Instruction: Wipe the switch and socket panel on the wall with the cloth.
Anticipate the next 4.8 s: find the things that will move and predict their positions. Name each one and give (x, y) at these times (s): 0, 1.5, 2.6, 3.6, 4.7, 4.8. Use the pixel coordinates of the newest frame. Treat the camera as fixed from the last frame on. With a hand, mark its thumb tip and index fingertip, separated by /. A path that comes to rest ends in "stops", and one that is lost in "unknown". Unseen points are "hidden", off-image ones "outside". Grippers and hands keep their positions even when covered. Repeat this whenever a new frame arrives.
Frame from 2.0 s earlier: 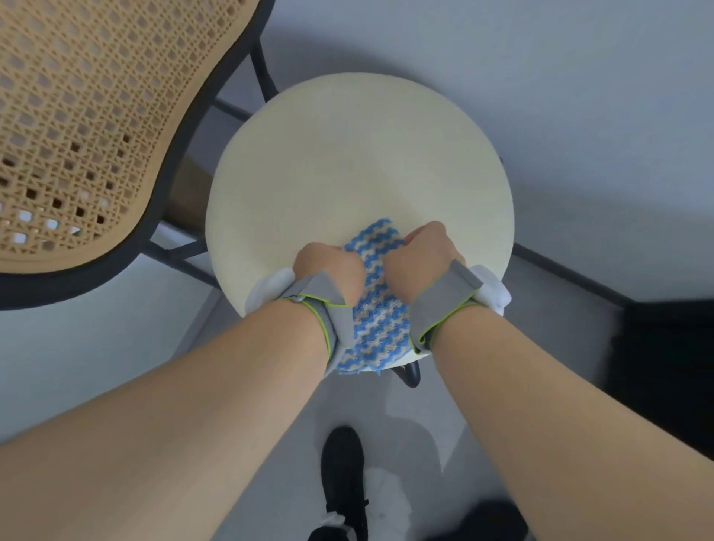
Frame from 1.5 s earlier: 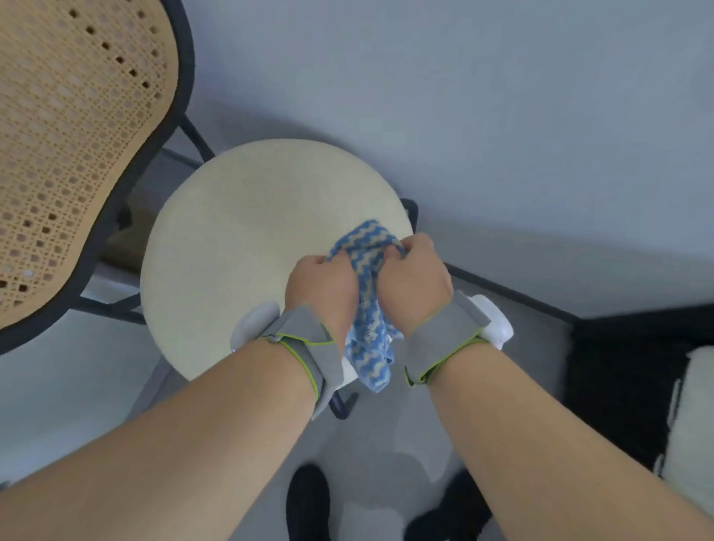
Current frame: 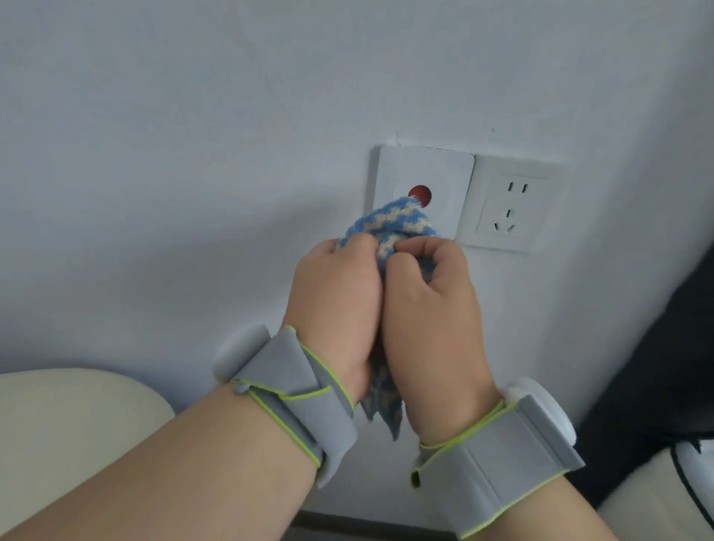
blue and beige zigzag cloth: (387, 251) (513, 154) (506, 146) (614, 197) (420, 163) (485, 178)
left hand: (374, 245)/(379, 262) (443, 174)/(447, 173) (445, 180)/(446, 172) (429, 204)/(432, 203) (358, 182)/(353, 183) (352, 182)/(353, 182)
right hand: (392, 258)/(386, 245) (506, 209)/(525, 160) (506, 191)/(523, 138) (581, 218)/(619, 180) (434, 214)/(426, 174) (475, 219)/(507, 161)

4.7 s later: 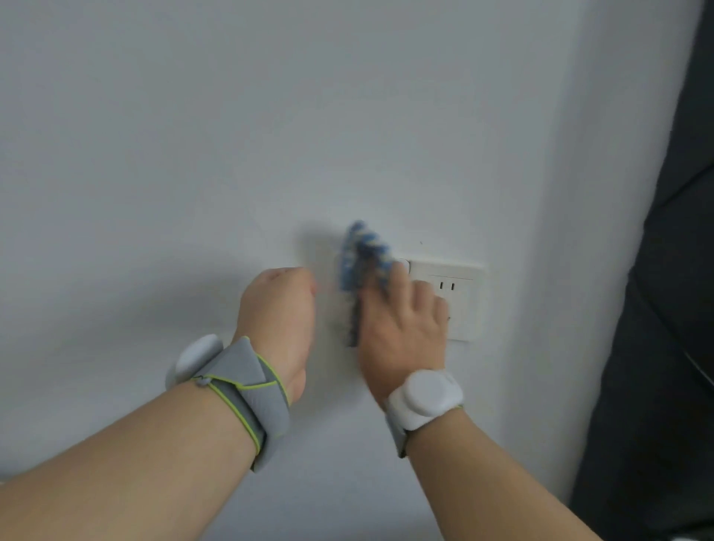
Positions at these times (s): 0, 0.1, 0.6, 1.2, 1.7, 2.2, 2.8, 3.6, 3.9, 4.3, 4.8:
blue and beige zigzag cloth: (365, 268) (420, 279) (364, 307) (399, 280) (416, 350) (418, 330) (441, 288) (497, 277) (415, 329) (413, 319) (469, 305)
left hand: (313, 282)/(309, 283) (308, 282)/(309, 282) (316, 282)/(316, 282) (340, 294)/(343, 289) (413, 287)/(429, 305) (416, 278)/(434, 306) (369, 298)/(372, 289) (384, 321)/(384, 317) (379, 311)/(381, 308) (385, 312)/(386, 305) (383, 310)/(388, 304)
right hand: (382, 309)/(375, 277) (419, 314)/(437, 267) (384, 331)/(379, 294) (400, 296)/(417, 265) (425, 314)/(426, 329) (391, 278)/(440, 236) (432, 308)/(441, 267) (479, 309)/(489, 259) (438, 363)/(408, 317) (429, 361)/(409, 303) (463, 349)/(473, 288)

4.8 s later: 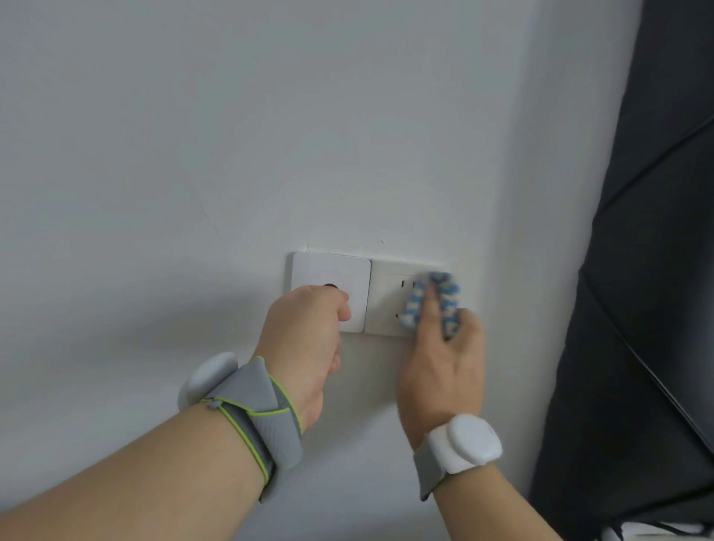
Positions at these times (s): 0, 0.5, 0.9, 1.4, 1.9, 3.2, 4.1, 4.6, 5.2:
blue and beige zigzag cloth: (432, 303) (431, 307) (400, 353) (441, 357) (383, 266) (467, 289) (422, 300) (309, 283) (308, 288)
left hand: (343, 309)/(348, 303) (334, 311)/(332, 302) (345, 312)/(347, 307) (345, 317)/(348, 309) (357, 311)/(360, 301) (356, 320)/(353, 311) (346, 312)/(347, 307) (322, 313)/(327, 307) (310, 311)/(307, 310)
right hand: (426, 347)/(435, 286) (418, 342)/(430, 291) (397, 390)/(396, 330) (440, 390)/(435, 347) (386, 298)/(382, 257) (453, 305)/(461, 270) (433, 339)/(428, 282) (311, 344)/(305, 322) (320, 347)/(308, 320)

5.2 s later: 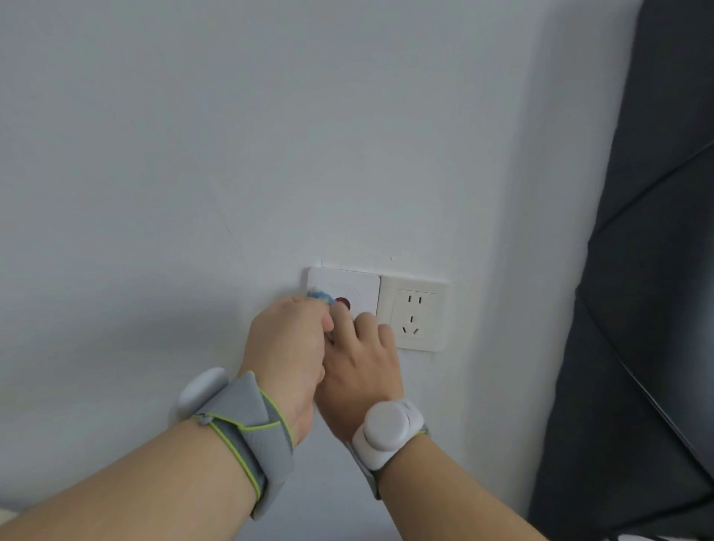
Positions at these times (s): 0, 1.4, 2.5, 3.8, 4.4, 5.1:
blue and beige zigzag cloth: (321, 301) (415, 294) (361, 350) (416, 337) (365, 291) (381, 351)
left hand: (324, 323)/(322, 322) (330, 318)/(328, 318) (336, 334)/(337, 330) (354, 327)/(349, 330) (357, 325)/(360, 318) (339, 333)/(337, 330)
right hand: (331, 357)/(321, 331) (407, 320)/(404, 284) (371, 375)/(355, 336) (418, 358)/(407, 321) (382, 339)/(363, 293) (383, 365)/(361, 355)

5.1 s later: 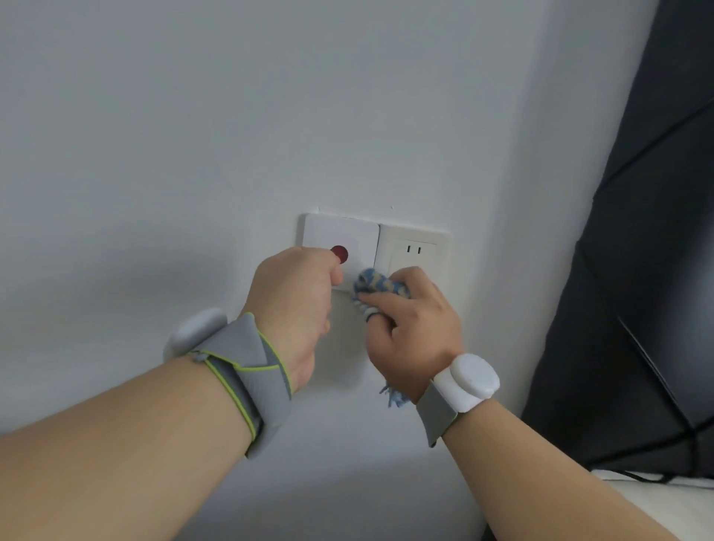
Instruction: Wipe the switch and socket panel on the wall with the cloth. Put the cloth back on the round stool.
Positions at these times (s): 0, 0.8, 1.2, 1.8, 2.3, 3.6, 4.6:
blue and beige zigzag cloth: (379, 294) (389, 176) (407, 42) outside hidden hidden outside
left hand: (337, 273)/(335, 269) (372, 147)/(386, 170) outside/(379, 44) outside unknown
right hand: (381, 307)/(358, 299) (396, 138)/(390, 100) outside/(409, 7) outside outside outside outside

